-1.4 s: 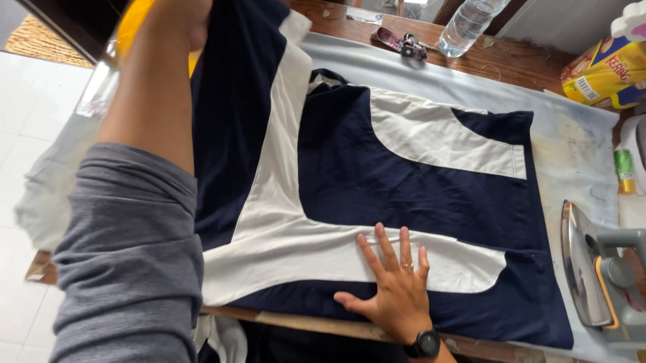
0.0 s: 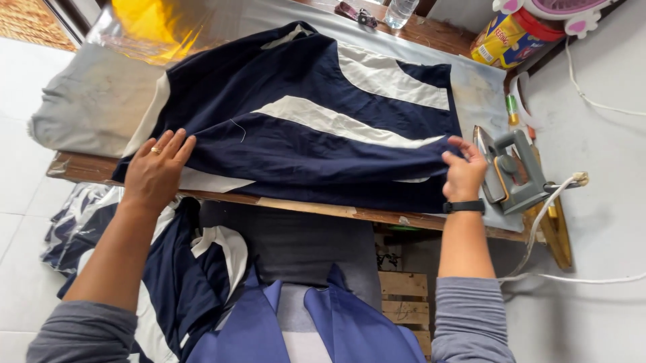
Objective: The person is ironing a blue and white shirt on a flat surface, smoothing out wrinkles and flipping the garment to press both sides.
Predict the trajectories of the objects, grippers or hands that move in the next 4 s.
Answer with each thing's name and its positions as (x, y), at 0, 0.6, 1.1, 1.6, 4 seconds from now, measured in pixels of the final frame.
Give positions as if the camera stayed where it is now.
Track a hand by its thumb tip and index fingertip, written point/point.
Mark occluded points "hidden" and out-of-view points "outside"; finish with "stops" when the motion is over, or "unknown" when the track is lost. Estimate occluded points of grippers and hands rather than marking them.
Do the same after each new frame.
navy and white shirt: (303, 126) (297, 126) (293, 129) (307, 130) (318, 136)
left hand: (177, 164)/(194, 138) (144, 186)/(180, 160) (131, 199)/(162, 170) (125, 189)/(138, 180) (300, 139)/(285, 110)
right hand: (444, 152)/(457, 138) (450, 188)/(453, 174) (463, 143)/(459, 145) (259, 147)/(262, 146) (506, 143)/(509, 152)

